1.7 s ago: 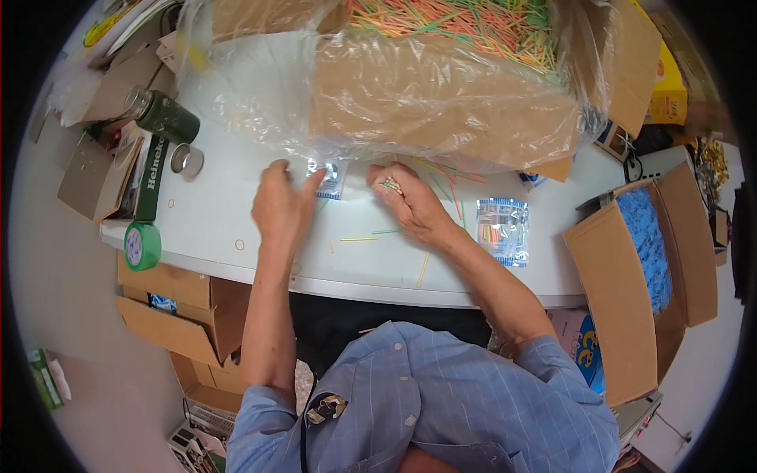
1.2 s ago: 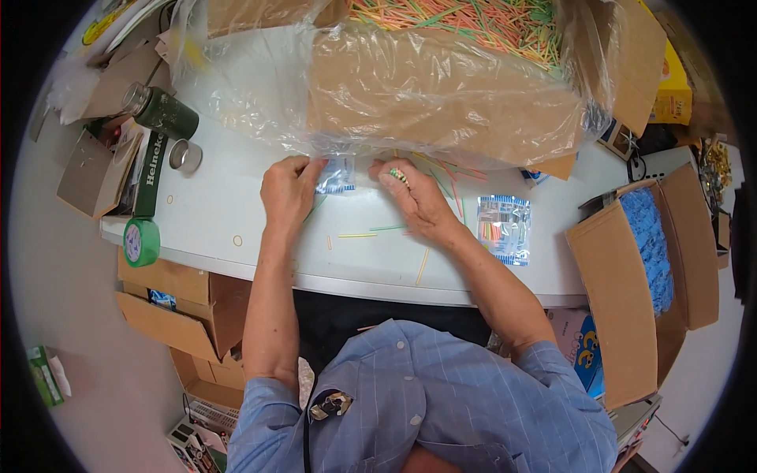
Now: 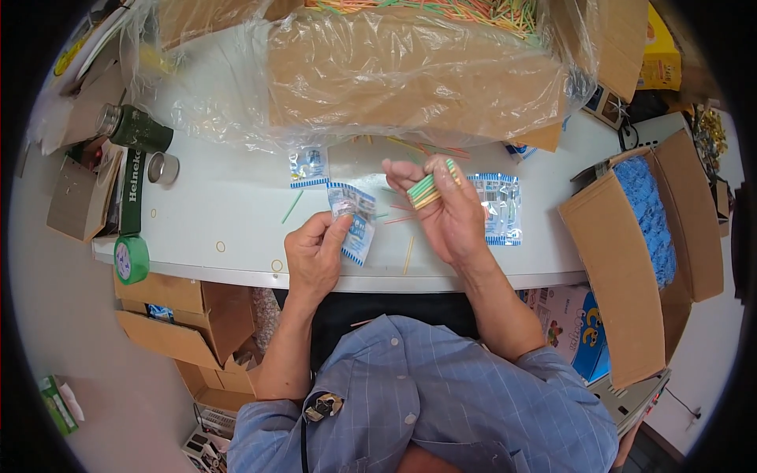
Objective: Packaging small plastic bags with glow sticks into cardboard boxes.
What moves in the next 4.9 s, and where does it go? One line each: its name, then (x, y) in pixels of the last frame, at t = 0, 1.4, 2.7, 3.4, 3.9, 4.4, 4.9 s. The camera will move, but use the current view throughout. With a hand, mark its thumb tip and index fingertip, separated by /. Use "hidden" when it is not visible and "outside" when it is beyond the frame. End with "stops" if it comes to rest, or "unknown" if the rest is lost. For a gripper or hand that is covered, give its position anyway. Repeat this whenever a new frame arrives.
small blue-and-white plastic bag: (352, 221) (374, 232) (374, 236) (381, 239) stops
bunch of colorful glow sticks: (431, 186) (430, 180) (430, 185) (429, 186) (420, 194) (412, 194) (413, 196)
left hand: (347, 221)/(351, 221) (362, 230)/(364, 225) (360, 234)/(363, 228) (368, 239)/(372, 232) (375, 243)/(378, 231) (369, 237)/(371, 224) (371, 239)/(372, 224)
right hand: (439, 165)/(424, 172) (449, 157)/(426, 161) (453, 162)/(430, 168) (451, 161)/(425, 169) (440, 167)/(414, 176) (422, 172)/(405, 181) (425, 174)/(408, 183)

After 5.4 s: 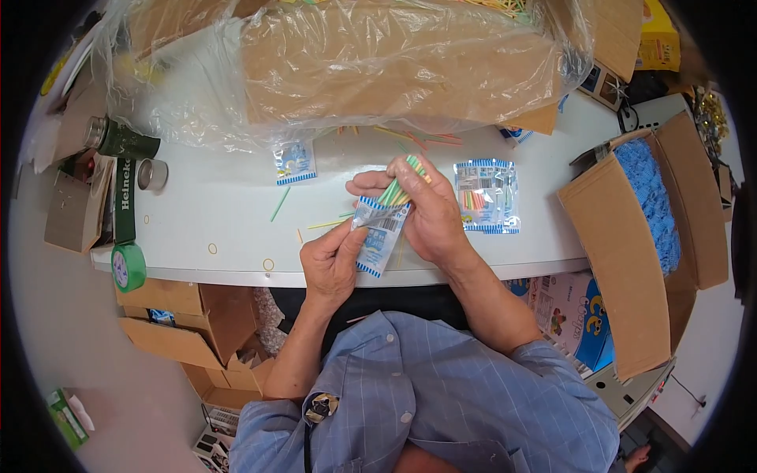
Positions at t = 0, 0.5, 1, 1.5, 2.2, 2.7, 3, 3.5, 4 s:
small blue-and-white plastic bag: (377, 235) (375, 229) (375, 228) (480, 197) (487, 196) stops
small blue-and-white plastic bag: (295, 161) (295, 161) (295, 161) (299, 158) (292, 166) (269, 156) (262, 159) (228, 175) (216, 49)
bunch of colorful glow sticks: (399, 189) (382, 199) (374, 233) (479, 201) hidden hidden hidden hidden hidden
left hand: (362, 232)/(361, 213) (361, 225)/(360, 205) (348, 216)/(356, 209) (295, 155)/(267, 157) (283, 160)/(281, 158) (279, 173)/(278, 163) (273, 178)/(271, 163) (239, 181)/(246, 177) (231, 73)/(245, 41)
right hand: (401, 167)/(387, 175) (389, 175)/(368, 174) (373, 222)/(376, 190) (483, 183)/(497, 159) outside outside outside outside outside/(436, 26)

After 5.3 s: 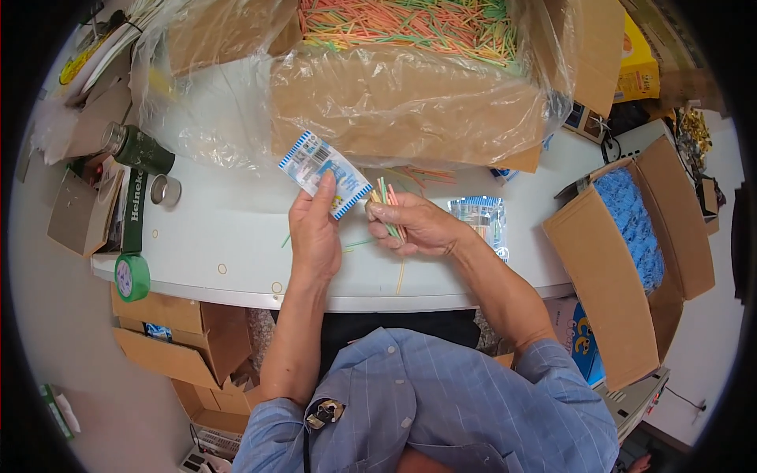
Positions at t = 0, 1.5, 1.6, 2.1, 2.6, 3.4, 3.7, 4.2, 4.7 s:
small blue-and-white plastic bag: (325, 175) (286, 201) (274, 206) (271, 215) (281, 214) (341, 240) (343, 239) (368, 266) (375, 268)
bunch of colorful glow sticks: (389, 210) (365, 206) (360, 187) (350, 207) (354, 202) (386, 220) (396, 213) (402, 204) (400, 210)
left hand: (322, 175)/(333, 169) (287, 206)/(290, 194) (275, 210)/(279, 198) (271, 215)/(274, 205) (280, 213)/(285, 205) (344, 231)/(347, 227) (335, 234)/(338, 231) (360, 255)/(370, 250) (366, 256)/(376, 250)
right hand: (376, 202)/(377, 220) (351, 208)/(345, 220) (344, 202)/(341, 209) (336, 214)/(335, 206) (342, 199)/(339, 197) (385, 198)/(375, 198) (400, 189)/(384, 188) (423, 176)/(406, 171) (422, 181)/(401, 177)

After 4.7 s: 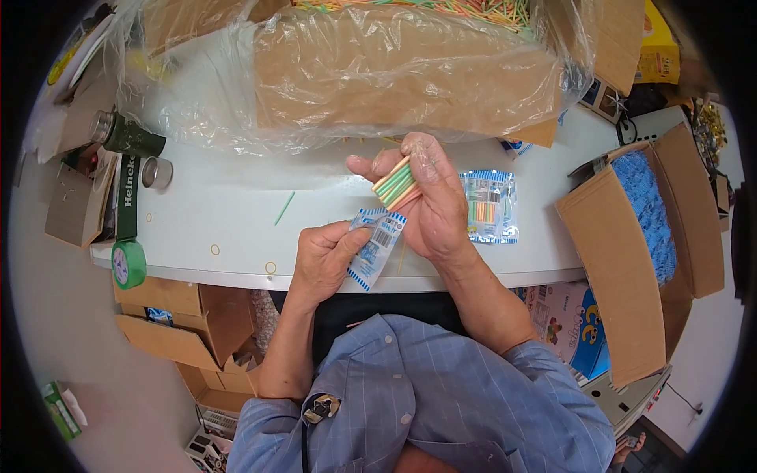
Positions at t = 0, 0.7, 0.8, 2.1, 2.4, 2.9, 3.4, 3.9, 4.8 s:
small blue-and-white plastic bag: (374, 247) (374, 245) (374, 245) (373, 240) (372, 232) (356, 223) (397, 207) (453, 210) (473, 204)
bunch of colorful glow sticks: (400, 184) (396, 191) (395, 191) (390, 194) (377, 204) (358, 224) (395, 212) (450, 215) (480, 212)
left hand: (364, 234)/(375, 227) (364, 231)/(374, 227) (364, 231)/(374, 227) (365, 228)/(373, 223) (365, 222)/(367, 205) (350, 219)/(345, 198) (303, 210)/(322, 183) (329, 209)/(340, 204) (472, 232)/(469, 220)
right hand: (425, 151)/(401, 147) (416, 158)/(397, 158) (416, 158)/(397, 157) (398, 171)/(381, 170) (391, 177)/(363, 175) (379, 223)/(373, 197) (415, 199)/(418, 188) (478, 199)/(480, 194) (508, 198)/(532, 200)

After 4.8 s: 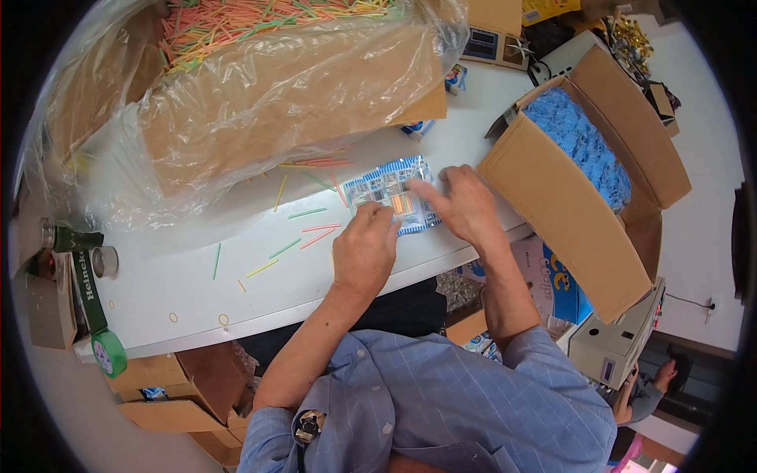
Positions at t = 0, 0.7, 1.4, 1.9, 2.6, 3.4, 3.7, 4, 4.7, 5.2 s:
stack of filled blue-edged bags: (393, 197) (413, 194) (420, 198) (436, 197) (466, 201) (643, 219) (618, 226) (605, 226) hidden hidden
left hand: (397, 226)/(391, 215) (392, 226)/(362, 192) (413, 219)/(406, 174) (422, 213)/(411, 164) (463, 226)/(433, 135) (527, 195)/(545, 156) (538, 194)/(556, 155) (538, 196)/(558, 158) (532, 216)/(549, 177) (401, 173)/(388, 143)
right hand: (424, 181)/(452, 173) (402, 207)/(415, 179) (418, 221)/(419, 181) (433, 222)/(437, 177) (472, 223)/(472, 187) (643, 219)/(655, 214) (620, 227)/(628, 229) (606, 212)/(605, 221) (629, 196)/(628, 215) (428, 140)/(444, 116)

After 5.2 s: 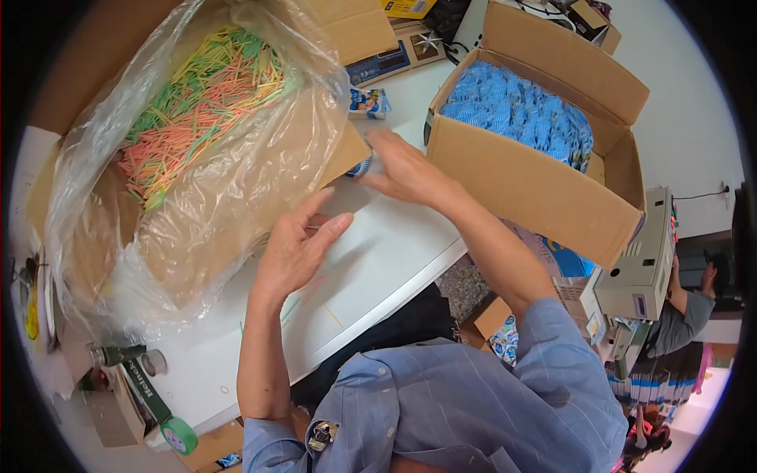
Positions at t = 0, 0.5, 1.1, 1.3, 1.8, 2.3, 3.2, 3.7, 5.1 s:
stack of empty cartoon-printed bags: (360, 167) (349, 174) (361, 216) (344, 262) (343, 275) (318, 291) (282, 342) (259, 350) (279, 355)
left hand: (345, 222)/(330, 199) (314, 226)/(304, 206) (327, 269)/(318, 256) (335, 270)/(331, 257) (318, 280)/(324, 274) (288, 302)/(293, 306) (257, 363)/(266, 355) (247, 342)/(260, 348) (237, 378)/(266, 357)
right hand: (365, 178)/(371, 150) (352, 189)/(361, 164) (368, 237)/(377, 216) (354, 277)/(359, 251) (348, 275)/(347, 270) (316, 251)/(304, 258) (256, 299)/(269, 315) (230, 326)/(248, 325) (251, 312)/(264, 339)

